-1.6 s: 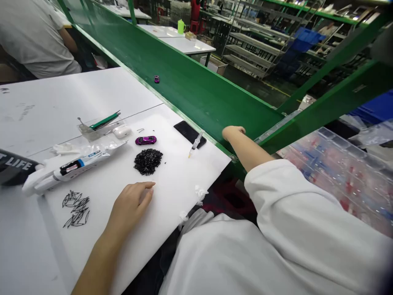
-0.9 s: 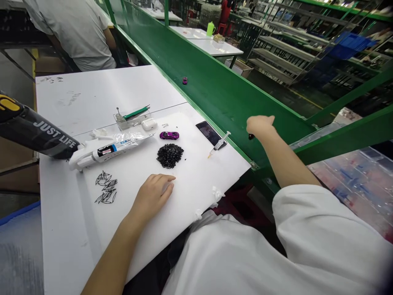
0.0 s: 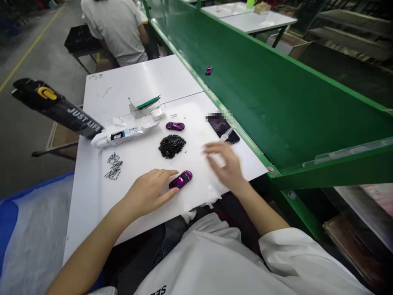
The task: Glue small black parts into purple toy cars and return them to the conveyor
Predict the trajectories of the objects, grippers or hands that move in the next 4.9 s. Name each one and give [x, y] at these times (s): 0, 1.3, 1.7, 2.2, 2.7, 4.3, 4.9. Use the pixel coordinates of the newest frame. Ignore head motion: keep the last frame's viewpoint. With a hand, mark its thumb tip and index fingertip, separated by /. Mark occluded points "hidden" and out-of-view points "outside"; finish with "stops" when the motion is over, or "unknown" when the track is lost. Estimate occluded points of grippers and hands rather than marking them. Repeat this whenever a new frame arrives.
purple toy car: [181, 179] [192, 182] stops
clear glue syringe: [226, 135] [220, 163] [214, 167] [211, 168] [207, 177] [210, 177] [216, 148]
left hand: [176, 187]/[177, 174] [173, 187]/[174, 182] [174, 186]/[174, 184] stops
right hand: [206, 157]/[202, 153] [209, 159]/[207, 175] [204, 158]/[199, 180] [200, 161]/[198, 183] [194, 169]/[193, 189] [191, 178]/[198, 185] unknown

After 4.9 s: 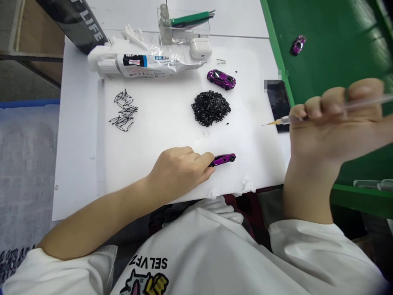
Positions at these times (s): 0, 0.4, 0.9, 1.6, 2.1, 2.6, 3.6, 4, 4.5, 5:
purple toy car: [222, 160] [222, 159] [220, 159] [223, 158] [223, 158] [222, 160] [219, 168] stops
clear glue syringe: [298, 131] [297, 112] stops
white wiping tissue: [214, 193] [214, 193] [214, 193] hidden hidden hidden [210, 191] [205, 206] [211, 226] [213, 224]
tiny black plastic part: [228, 124] [228, 124] [230, 123] [218, 164] hidden hidden hidden hidden hidden hidden
thin black trim piece: hidden hidden hidden hidden hidden hidden hidden hidden [241, 223] [224, 230]
left hand: [211, 163]/[206, 162] [211, 164]/[206, 161] [211, 164]/[207, 160] [211, 164]/[206, 160] [212, 164]/[205, 161] [213, 166]/[206, 162] [204, 201]/[203, 203] [200, 220]/[197, 227] [205, 232]/[212, 222] unknown

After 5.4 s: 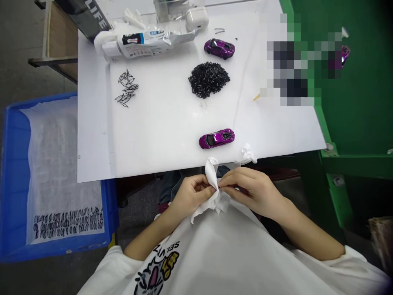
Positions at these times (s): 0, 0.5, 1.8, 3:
white wiping tissue: [211, 188] [217, 184] [205, 164] [205, 164]
thin black trim piece: [218, 187] [233, 178] [222, 124] hidden
left hand: [221, 189]/[215, 190] [210, 190]/[211, 191] [215, 127]/[215, 124] [209, 140]/[211, 131]
right hand: [224, 187]/[220, 186] [243, 178]/[239, 180] [229, 124]/[227, 124] [231, 139]/[223, 134]

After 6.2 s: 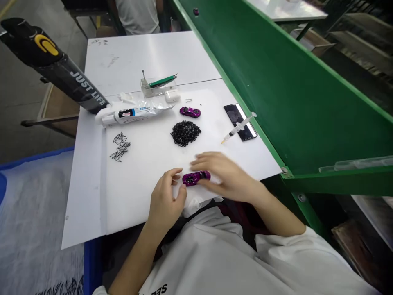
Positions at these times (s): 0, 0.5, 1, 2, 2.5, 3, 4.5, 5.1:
purple toy car: [196, 177] [192, 177] [185, 176] stops
clear glue syringe: [239, 127] [236, 135] [247, 135] [232, 160] [237, 166] [237, 166] [244, 168] [245, 172]
left hand: [182, 184]/[183, 171] [187, 183]/[188, 175] [179, 181]/[190, 166] [190, 179]/[188, 175] stops
right hand: [206, 173]/[196, 163] [230, 128]/[227, 141] [237, 130]/[234, 127] [241, 157]/[228, 172] [256, 160]/[228, 178] [248, 161]/[227, 180] [231, 175]/[232, 184] [229, 175]/[226, 187]

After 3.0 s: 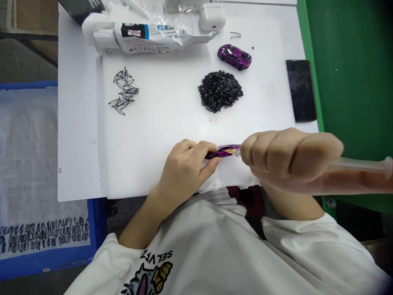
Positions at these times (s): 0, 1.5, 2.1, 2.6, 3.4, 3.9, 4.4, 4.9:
clear glue syringe: [322, 161] [333, 167] [327, 171] [330, 139] [335, 101] stops
tiny black plastic part: hidden hidden hidden hidden [238, 99] [239, 111] [238, 112] [224, 154]

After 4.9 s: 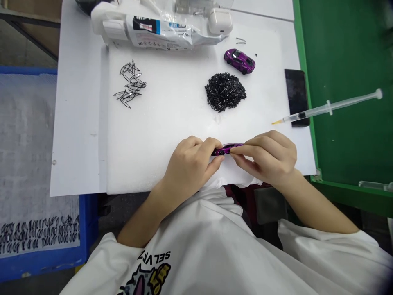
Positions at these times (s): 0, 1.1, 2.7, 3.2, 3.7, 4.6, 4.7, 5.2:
purple toy car: [227, 150] [228, 150] [224, 158] [224, 158] [224, 158] [224, 158] [225, 157] [223, 153]
white wiping tissue: [215, 180] [215, 180] [208, 182] [203, 192] [204, 202] [207, 182] stops
thin black trim piece: hidden hidden hidden [141, 138] [221, 211] [276, 176] [264, 169] [239, 152]
left hand: [222, 155]/[220, 150] [221, 154]/[220, 149] [195, 195]/[197, 187] [193, 204]/[192, 212] [212, 202]/[211, 203] [211, 196]/[217, 188] [217, 175]/[227, 162] [228, 158]/[232, 148]
right hand: [231, 152]/[232, 151] [232, 151]/[225, 154] [130, 105]/[115, 99] [146, 130]/[149, 137] [226, 207]/[225, 210] [286, 175]/[291, 179] [271, 167]/[272, 168] [247, 147]/[243, 148]

